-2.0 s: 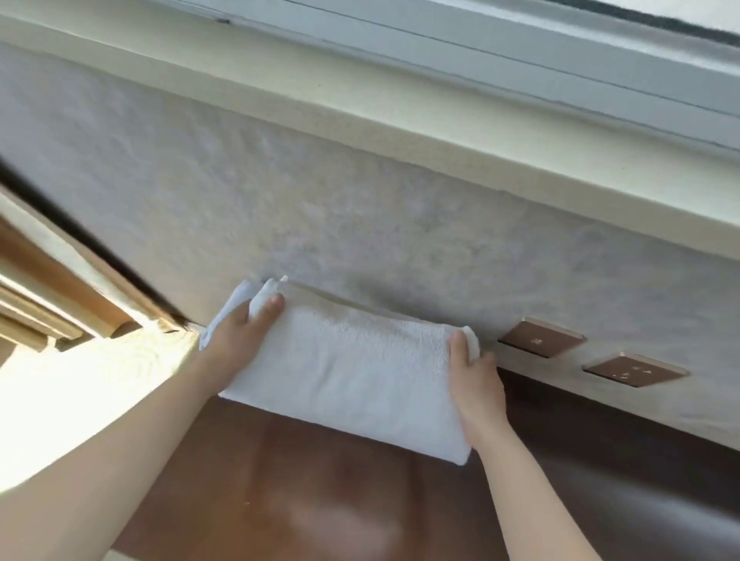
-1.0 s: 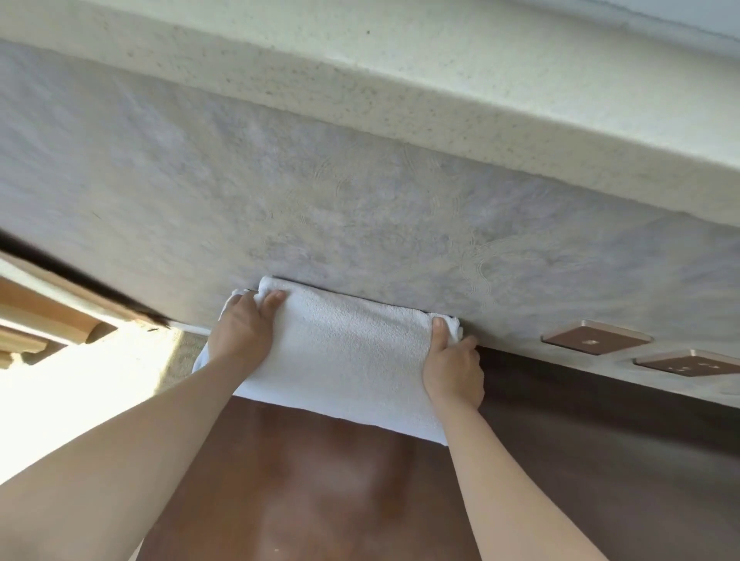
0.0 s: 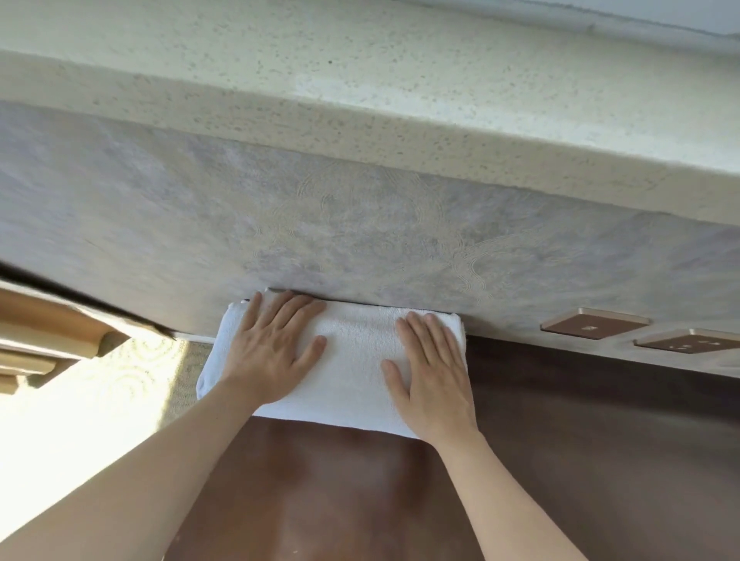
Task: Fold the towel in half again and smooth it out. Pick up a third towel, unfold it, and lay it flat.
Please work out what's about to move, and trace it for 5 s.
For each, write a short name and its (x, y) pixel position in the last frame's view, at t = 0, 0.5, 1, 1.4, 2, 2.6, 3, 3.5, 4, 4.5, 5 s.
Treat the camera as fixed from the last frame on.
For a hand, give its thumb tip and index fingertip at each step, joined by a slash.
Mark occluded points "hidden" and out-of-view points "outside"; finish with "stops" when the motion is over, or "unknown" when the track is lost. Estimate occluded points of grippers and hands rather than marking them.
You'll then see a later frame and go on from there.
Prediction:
folded white towel: (347, 363) (348, 363) (347, 361) (351, 360) (328, 353) stops
left hand: (321, 335)/(319, 304) (317, 334)/(315, 303) (369, 350)/(375, 316) (306, 330)/(302, 300) (677, 548)/(612, 463) unknown
right hand: (389, 357)/(406, 317) (390, 354)/(416, 314) (379, 350)/(387, 313) (416, 354)/(431, 316) outside unknown

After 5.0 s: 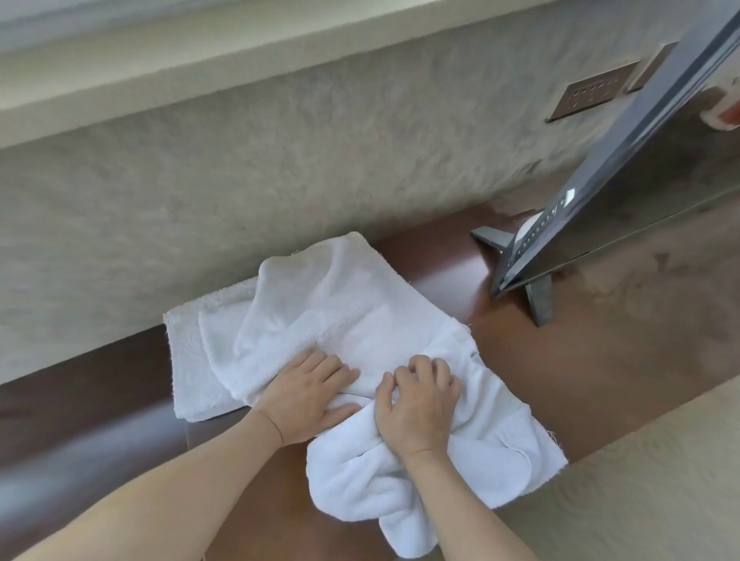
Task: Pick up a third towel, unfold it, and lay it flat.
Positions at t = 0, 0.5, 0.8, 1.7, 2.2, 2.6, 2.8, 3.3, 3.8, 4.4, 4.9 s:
white hand towel: (376, 393) (381, 393) (354, 398) outside outside outside outside outside outside outside outside
left hand: (359, 396)/(350, 372) (364, 357)/(337, 370) (322, 330)/(310, 364) outside outside outside outside outside outside/(3, 443) (9, 517)/(39, 451) (24, 513)/(42, 450)
right hand: (392, 374)/(398, 395) (408, 374)/(411, 397) (411, 326)/(418, 359) outside outside outside outside outside outside (76, 520)/outside (70, 487)/(83, 507)

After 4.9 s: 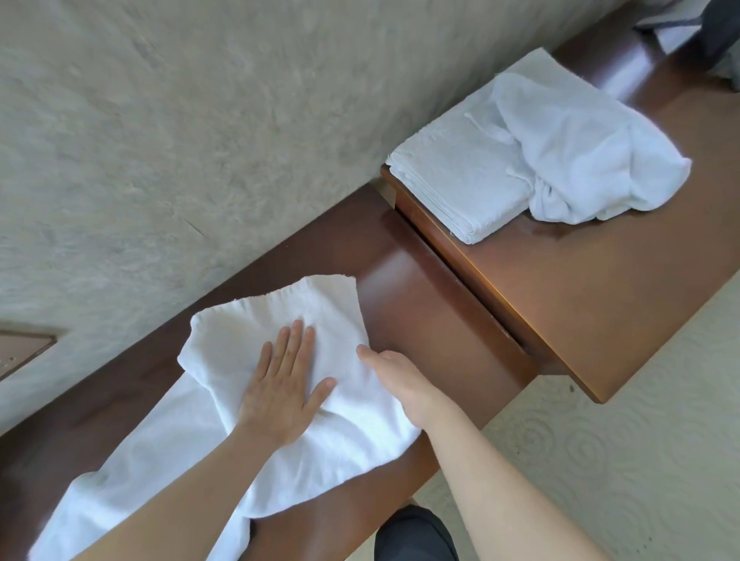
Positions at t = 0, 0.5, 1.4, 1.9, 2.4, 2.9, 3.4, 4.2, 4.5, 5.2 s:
white hand towel: (237, 416) (234, 417) (262, 408) (262, 414) (271, 413) (239, 437) (223, 447) (230, 439) (230, 439) (216, 430)
left hand: (329, 375)/(302, 327) (324, 370)/(303, 327) (365, 339)/(338, 302) (351, 364)/(329, 327) (289, 407)/(274, 367) (133, 483)/(141, 438) (132, 425)/(145, 467) (152, 428)/(206, 421) (172, 448)/(214, 450) (131, 439)/(169, 417)
right hand: (357, 345)/(362, 369) (335, 306)/(325, 331) (369, 278)/(384, 272) (410, 305)/(436, 296) (316, 395)/(314, 355) (193, 457)/(191, 410) (148, 464)/(165, 411) (187, 471)/(215, 411) (208, 457)/(232, 405) (208, 463)/(235, 407)

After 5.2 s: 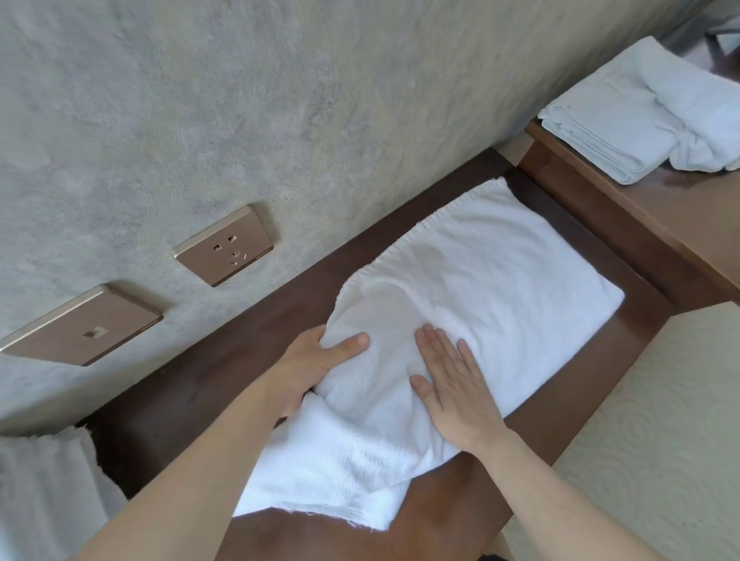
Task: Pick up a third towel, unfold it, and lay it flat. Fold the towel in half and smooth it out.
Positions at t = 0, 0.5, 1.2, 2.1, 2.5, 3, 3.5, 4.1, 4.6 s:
white hand towel: (428, 341) (416, 338) (411, 341) (391, 360) (394, 376) (391, 389) (399, 385) (393, 394) (391, 394)
left hand: (372, 337)/(363, 337) (364, 350)/(307, 328) (327, 340)/(335, 347) (270, 390)/(269, 365) (252, 395)/(225, 379) (206, 408)/(189, 399) (199, 441)/(163, 447) (178, 431)/(180, 459) (186, 435)/(165, 439)
right hand: (420, 374)/(423, 330) (413, 381)/(419, 335) (403, 394)/(415, 342) (378, 385)/(388, 344) (276, 488)/(266, 433) (294, 500)/(289, 474) (296, 506)/(275, 486) (296, 518)/(277, 513) (295, 523)/(275, 512)

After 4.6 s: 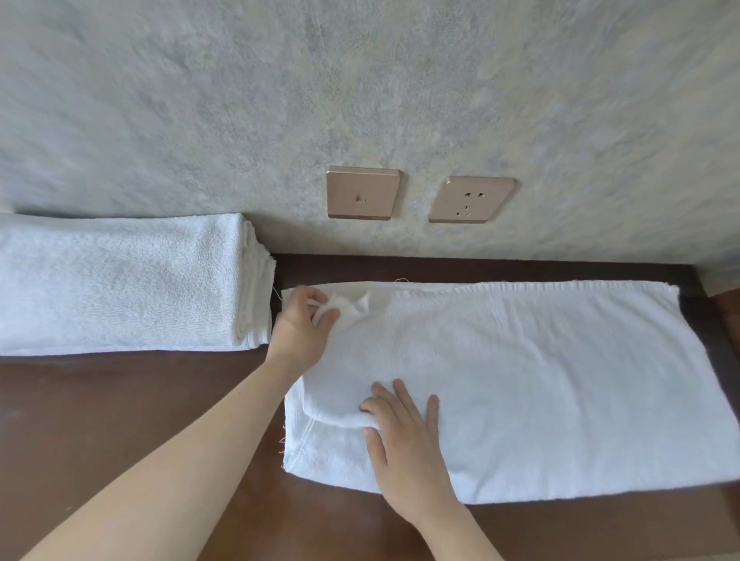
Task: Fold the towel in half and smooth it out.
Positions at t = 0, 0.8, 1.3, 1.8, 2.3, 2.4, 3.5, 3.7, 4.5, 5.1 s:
white hand towel: (509, 387) (505, 390) (501, 407) (499, 407) (477, 407) (468, 401) (429, 384) (439, 387) (479, 396) (478, 390)
left hand: (336, 308)/(324, 300) (299, 355)/(304, 358) (327, 439)/(296, 459) (308, 428)/(287, 448) (267, 451)/(256, 447) (265, 447)/(257, 446) (265, 448)/(256, 417) (260, 449)/(254, 419) (239, 444)/(243, 412) (429, 368)/(411, 331)
right hand: (372, 424)/(360, 406) (394, 431)/(392, 387) (382, 434)/(382, 389) (367, 453)/(372, 404) (335, 350)/(338, 314) (315, 333)/(313, 303) (274, 297)/(277, 295) (275, 292)/(288, 290) (421, 347)/(434, 311) (422, 350)/(432, 309)

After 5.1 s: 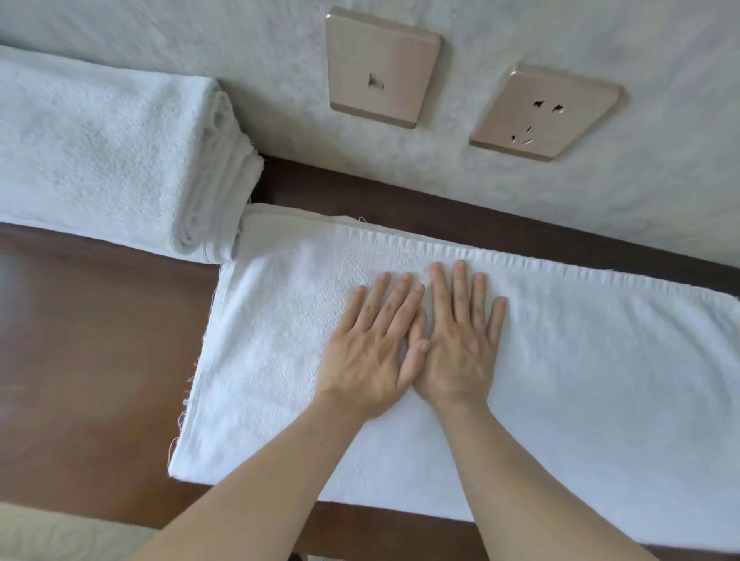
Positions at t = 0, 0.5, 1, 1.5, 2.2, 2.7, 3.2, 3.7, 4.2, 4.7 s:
white hand towel: (474, 376) (486, 381) (475, 380) (465, 382) (466, 378) (463, 381) stops
left hand: (421, 336)/(411, 287) (394, 310)/(396, 268) (394, 311)/(394, 269) (312, 270)/(305, 225) (308, 309)/(296, 258) (368, 394)/(358, 338) (341, 392)/(323, 334) (309, 330)/(293, 278) (305, 277)/(286, 227) (367, 344)/(366, 293)

